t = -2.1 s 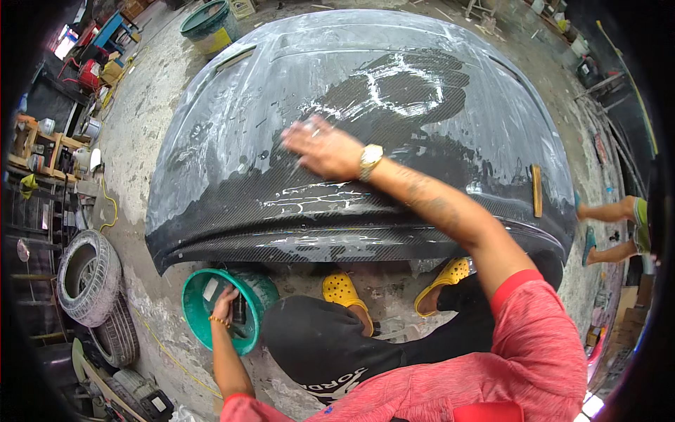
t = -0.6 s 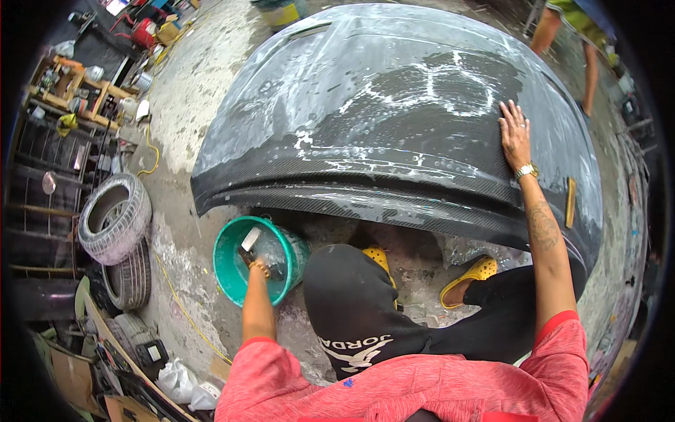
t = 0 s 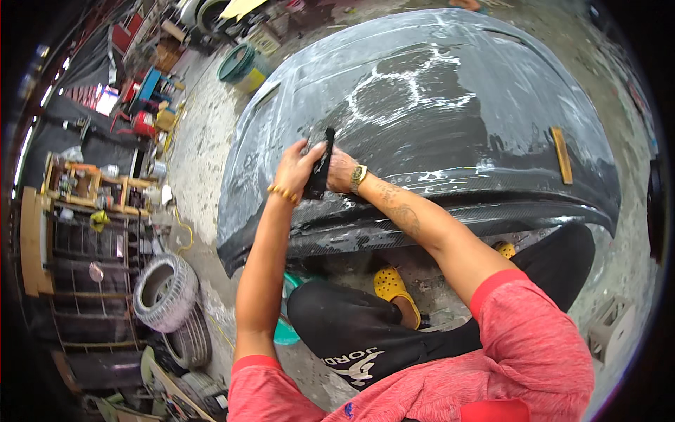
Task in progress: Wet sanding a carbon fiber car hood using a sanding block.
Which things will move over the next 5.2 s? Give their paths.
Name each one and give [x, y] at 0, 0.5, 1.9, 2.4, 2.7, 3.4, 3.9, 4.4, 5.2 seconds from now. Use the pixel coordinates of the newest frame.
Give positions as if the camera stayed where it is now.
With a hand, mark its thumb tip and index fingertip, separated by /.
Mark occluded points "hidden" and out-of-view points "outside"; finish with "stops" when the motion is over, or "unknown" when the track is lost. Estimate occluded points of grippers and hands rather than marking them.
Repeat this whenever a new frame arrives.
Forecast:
sanding block wrapped in black sandpaper: [320, 167] [333, 171] [269, 180] [303, 170] [325, 169] [374, 178] [379, 187] [388, 195] [294, 166]
left hand: [320, 146]/[314, 145] [342, 155]/[328, 147] [259, 166]/[262, 164] [296, 155]/[297, 151] [323, 155]/[321, 149] [369, 164]/[381, 159] [365, 171]/[371, 151] [393, 190]/[375, 160] [299, 172]/[294, 145]
right hand: [320, 179]/[309, 169] [480, 103]/[487, 85] [335, 167]/[321, 152] [495, 148]/[503, 127] [464, 174]/[462, 152] [383, 175]/[383, 164] [390, 179]/[388, 172] [404, 189]/[403, 184] [548, 285]/[546, 285]

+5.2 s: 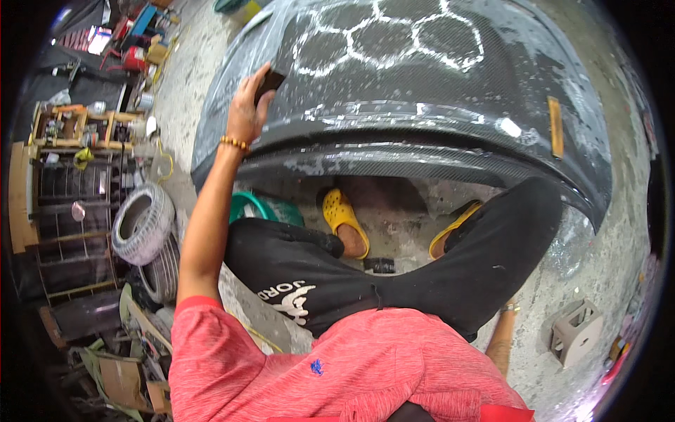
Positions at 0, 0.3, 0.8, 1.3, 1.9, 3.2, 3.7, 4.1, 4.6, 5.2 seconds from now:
sanding block wrapped in black sandpaper: [268, 83] [291, 63] [281, 61] [195, 182] hidden [342, 14] [337, 65] [337, 45] [310, 7] [291, 6]
beige plastic stool: hidden [392, 273] [391, 259] [402, 258] stops
left hand: [273, 90]/[270, 63] [293, 69]/[294, 43] [298, 55]/[295, 33] [200, 177]/[186, 165] [275, 209]/[269, 203] [340, 25]/[349, 4] [331, 69]/[342, 47] [327, 60]/[338, 39] [309, 17]/outside [294, 13]/outside
right hand: [520, 259]/[518, 260] [500, 280]/[499, 283] [503, 278]/[503, 282] [509, 262]/[511, 262] [602, 151]/[595, 141] [465, 29]/[475, 10] [465, 31]/[475, 10] [466, 30]/[475, 10] [470, 30]/[478, 11] [473, 31]/[481, 12]

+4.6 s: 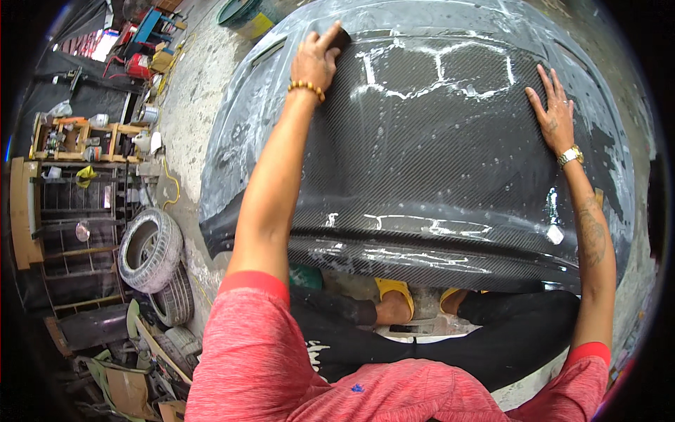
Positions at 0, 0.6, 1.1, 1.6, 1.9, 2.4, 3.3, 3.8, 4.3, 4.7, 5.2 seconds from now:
sanding block wrapped in black sandpaper: [337, 41] [310, 36] [311, 47] [344, 109] [360, 77] [363, 29] [392, 177] [413, 144] [419, 56] [417, 48] [414, 109]
left hand: [335, 55]/[340, 29] [315, 46]/[313, 21] [310, 59]/[307, 34] [334, 119]/[347, 93] [354, 92]/[364, 66] [362, 41]/[364, 14] [383, 174]/[394, 149] [403, 148]/[408, 122] [413, 73]/[411, 53] [409, 61]/[409, 39] [402, 114]/[408, 91]

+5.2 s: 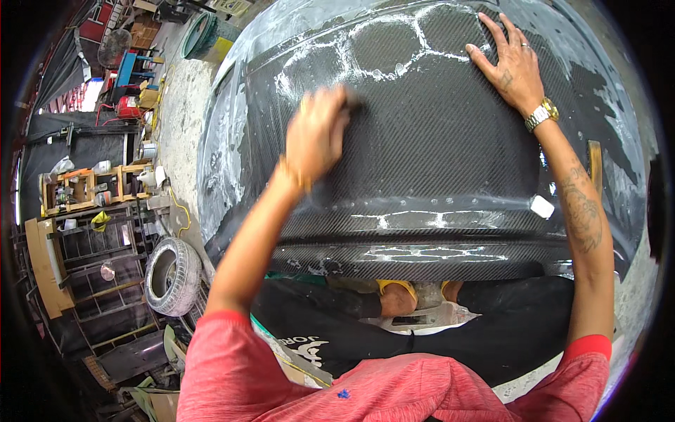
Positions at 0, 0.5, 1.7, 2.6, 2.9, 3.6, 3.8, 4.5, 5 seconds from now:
sanding block wrapped in black sandpaper: [351, 103] [364, 170] [384, 133] [396, 91] [458, 162] [517, 161] [418, 198] [395, 179] [395, 185]
left hand: [341, 112]/[339, 87] [354, 170]/[358, 146] [369, 137]/[372, 111] [385, 106]/[386, 81] [436, 175]/[456, 154] [504, 168]/[530, 162] [408, 200]/[434, 183] [388, 178]/[401, 152] [389, 181]/[397, 158]
right hand: [473, 48]/[482, 13] [471, 45]/[479, 9] [471, 48]/[486, 15] [468, 46]/[483, 12] [470, 46]/[485, 14] [605, 191]/[619, 171] [601, 196]/[614, 175] [593, 203]/[606, 176] [594, 203]/[607, 176]

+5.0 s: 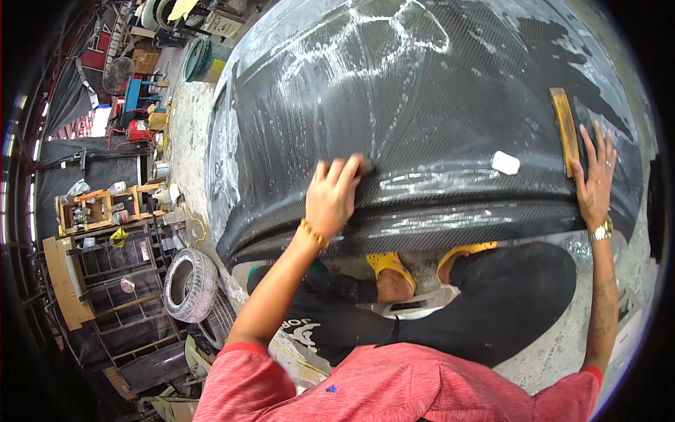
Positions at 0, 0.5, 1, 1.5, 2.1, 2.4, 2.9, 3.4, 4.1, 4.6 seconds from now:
sanding block wrapped in black sandpaper: [361, 167] [351, 119] [314, 57] [324, 102] [327, 125] [327, 146] [333, 151] [207, 217] [227, 261] [228, 260]
carbon fiber car hood: [417, 111] [417, 111] [417, 111] [417, 111] [424, 95] [429, 109] [417, 117] [417, 117] [336, 122] [314, 147]
left hand: [356, 165]/[357, 142] [344, 128]/[339, 105] [314, 71]/[305, 53] [322, 105]/[313, 86] [323, 131]/[313, 111] [322, 151]/[314, 130] [329, 158]/[324, 138] [212, 220]/[204, 217] [216, 250]/[215, 257] [213, 252]/[211, 257]
right hand: [577, 159]/[585, 127] [578, 159]/[585, 126] [575, 152]/[585, 119] [594, 179]/[613, 187] [551, 188]/[547, 194] [530, 231]/[538, 221] [629, 241]/[619, 248] [408, 18]/outside [354, 2]/[384, 6] [353, 1]/outside

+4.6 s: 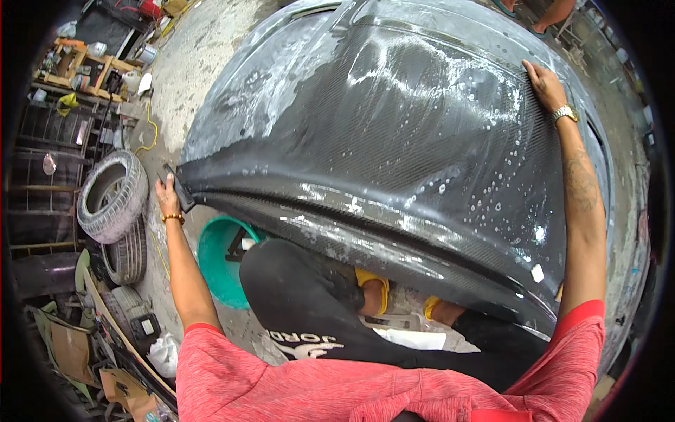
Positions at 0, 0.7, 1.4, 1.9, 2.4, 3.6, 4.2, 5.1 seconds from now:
sanding block wrapped in black sandpaper: [180, 192] [242, 227] hidden hidden hidden [443, 182] [495, 78] [495, 130]
carbon fiber car hood: [411, 137] [446, 165] [497, 191] [501, 187] [472, 172] [481, 168] stops
left hand: [169, 174]/[161, 178] [259, 240]/[254, 235] [262, 249]/[258, 244] [263, 248]/[259, 243] [266, 257]/[263, 252] [424, 193]/[448, 162] [478, 94]/[501, 78] [476, 133]/[507, 118]
right hand: [523, 62]/[530, 75] [385, 306]/[388, 289] [451, 264]/[452, 257] [454, 267]/[453, 264] [464, 270]/[465, 260] [591, 291]/[606, 287] [564, 298]/[578, 290] [564, 300]/[576, 290]

